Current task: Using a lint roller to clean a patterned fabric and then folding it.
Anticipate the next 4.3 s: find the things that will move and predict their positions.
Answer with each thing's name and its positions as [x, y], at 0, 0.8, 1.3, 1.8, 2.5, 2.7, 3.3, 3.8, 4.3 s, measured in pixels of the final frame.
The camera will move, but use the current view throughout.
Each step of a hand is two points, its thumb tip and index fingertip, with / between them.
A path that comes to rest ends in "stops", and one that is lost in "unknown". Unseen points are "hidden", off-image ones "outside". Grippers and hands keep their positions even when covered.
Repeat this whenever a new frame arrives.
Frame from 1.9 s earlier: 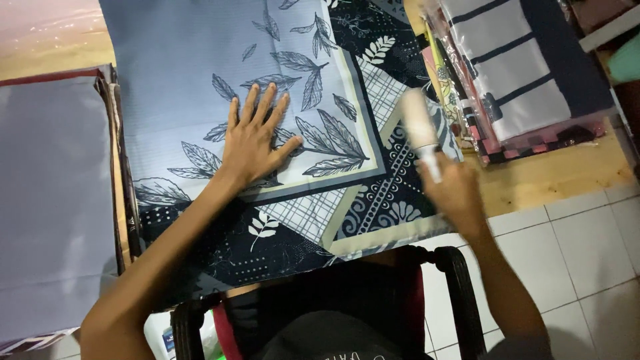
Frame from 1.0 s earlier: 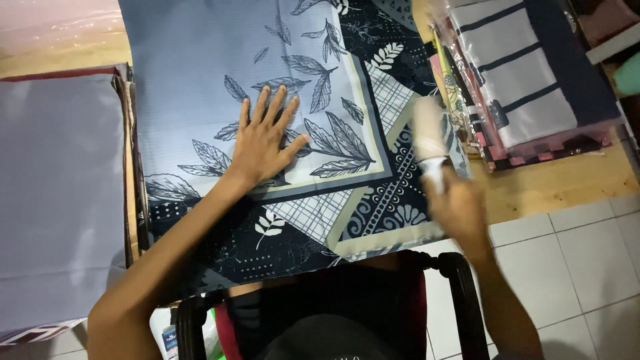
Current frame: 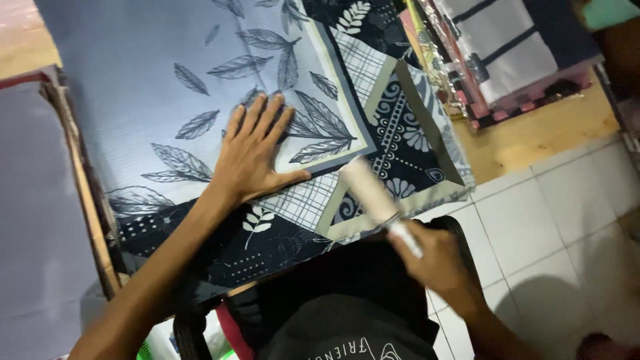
lint roller with white handle: [376, 202] [388, 208] [345, 234] [421, 195] [379, 212] [371, 208] [368, 207] [344, 225] [425, 185]
left hand: [309, 177]/[291, 105] [319, 229]/[313, 131] stops
right hand: [394, 238]/[396, 230] [403, 250]/[397, 241] [359, 269]/[352, 264] [420, 238]/[417, 238] [387, 253]/[386, 239] [381, 249]/[385, 232] [381, 247]/[383, 230] [361, 263]/[366, 243] [426, 230]/[426, 221]

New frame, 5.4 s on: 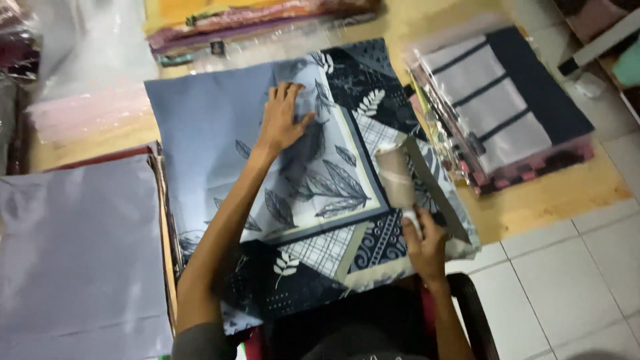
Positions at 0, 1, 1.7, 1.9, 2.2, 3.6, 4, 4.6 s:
lint roller with white handle: [399, 186] [467, 142] [388, 92] [398, 124] stops
blue leaf-patterned fabric: [300, 180] [308, 206] [292, 224] [294, 226] [299, 238] hidden hidden [344, 294]
left hand: [312, 115]/[303, 89] [306, 165]/[307, 161] [304, 254]/[302, 244] [309, 260]/[309, 256] [296, 302]/[310, 302] unknown
right hand: [406, 219]/[406, 216] [456, 181]/[451, 179] [392, 118]/[404, 95] [327, 173]/[304, 163] [251, 298]/[229, 275] unknown

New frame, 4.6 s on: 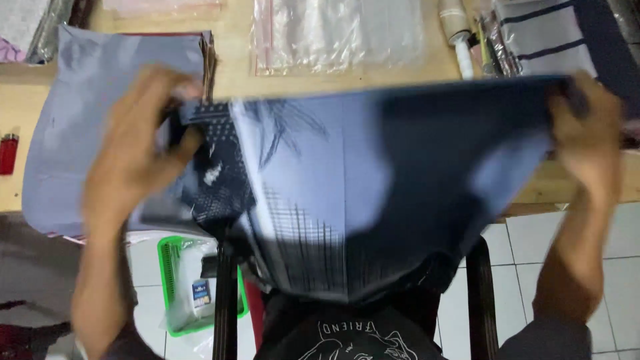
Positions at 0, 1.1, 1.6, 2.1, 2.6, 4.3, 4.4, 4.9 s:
blue leaf-patterned fabric: [360, 180] [347, 137] [346, 135] [346, 135] [346, 135] [365, 177] [368, 171] [354, 139]
left hand: [191, 135]/[198, 96] [244, 71]/[260, 67] [241, 75]/[256, 41] [306, 146]/[295, 110] [304, 112]/[292, 79] [158, 114]/[153, 111] [193, 90]/[188, 93] [239, 75]/[232, 82]
right hand: [560, 98]/[550, 93] [460, 67]/[467, 62] [431, 76]/[459, 51] [395, 138]/[399, 107] [317, 121]/[320, 84] unknown

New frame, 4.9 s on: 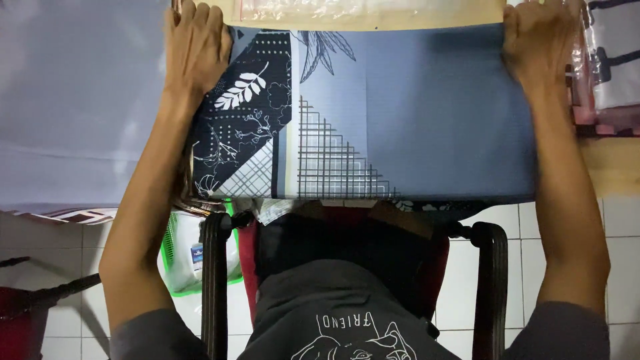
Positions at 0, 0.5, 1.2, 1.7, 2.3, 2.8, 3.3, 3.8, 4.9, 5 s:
lint roller with white handle: outside outside outside outside outside [281, 13] [179, 53] [163, 113] [242, 73] [288, 62]
left hand: [224, 27]/[215, 37] [230, 23]/[220, 3] [270, 118]/[260, 75] [298, 84]/[282, 36] [304, 163]/[301, 118] [270, 201]/[257, 173] [265, 208]/[254, 176] [267, 186]/[264, 146] [244, 53]/[219, 15] [255, 62]/[232, 26]
right hand: [509, 3]/[524, 34] [503, 10]/outside [472, 114]/[488, 72] [383, 91]/[391, 47] outside [370, 47]/[374, 56] [274, 64]/[272, 57] [286, 119]/[276, 106] [292, 124]/[283, 120] [326, 115]/[319, 112]

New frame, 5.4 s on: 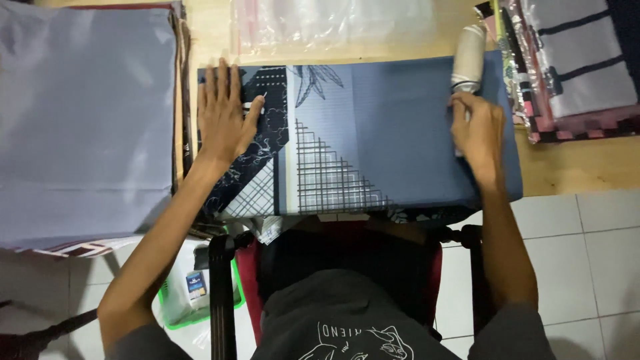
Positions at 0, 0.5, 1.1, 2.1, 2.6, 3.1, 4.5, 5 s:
lint roller with white handle: [467, 68] [409, 84] [364, 125] [481, 65] [386, 146] [398, 167] [430, 186] [525, 185]
left hand: [261, 96]/[234, 63] [314, 112]/[304, 70] [319, 117]/[306, 66] [322, 125]/[305, 67] [328, 164]/[333, 98] [330, 167]/[334, 98] [336, 186]/[350, 112] [333, 189]/[348, 115]
right hand: [461, 103]/[449, 102] [415, 119]/[407, 116] [375, 171]/[365, 166] [477, 106]/[466, 104] [398, 193]/[385, 186] [399, 216]/[390, 214] [428, 237]/[418, 231] [511, 224]/[496, 222]

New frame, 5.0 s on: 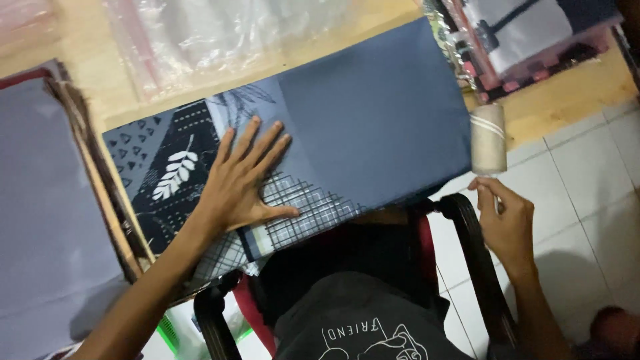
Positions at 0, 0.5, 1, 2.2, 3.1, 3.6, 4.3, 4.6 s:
lint roller with white handle: [488, 150] [337, 116] [350, 76] [177, 100] [217, 162] [232, 264] [298, 196] [359, 182]
left hand: [300, 219]/[290, 135] [274, 163]/[245, 103] [269, 162]/[240, 101] [264, 277]/[241, 235] [147, 113]/[171, 114] [183, 135]/[186, 115] [208, 225]/[188, 192] [213, 220]/[193, 190]
right hand: [484, 190]/[470, 192] [361, 153]/[350, 151] [374, 115]/[362, 111] [220, 112]/[214, 95] [260, 155]/[251, 147] [284, 271]/[275, 258] [321, 245]/[317, 242] [367, 231]/[364, 234]

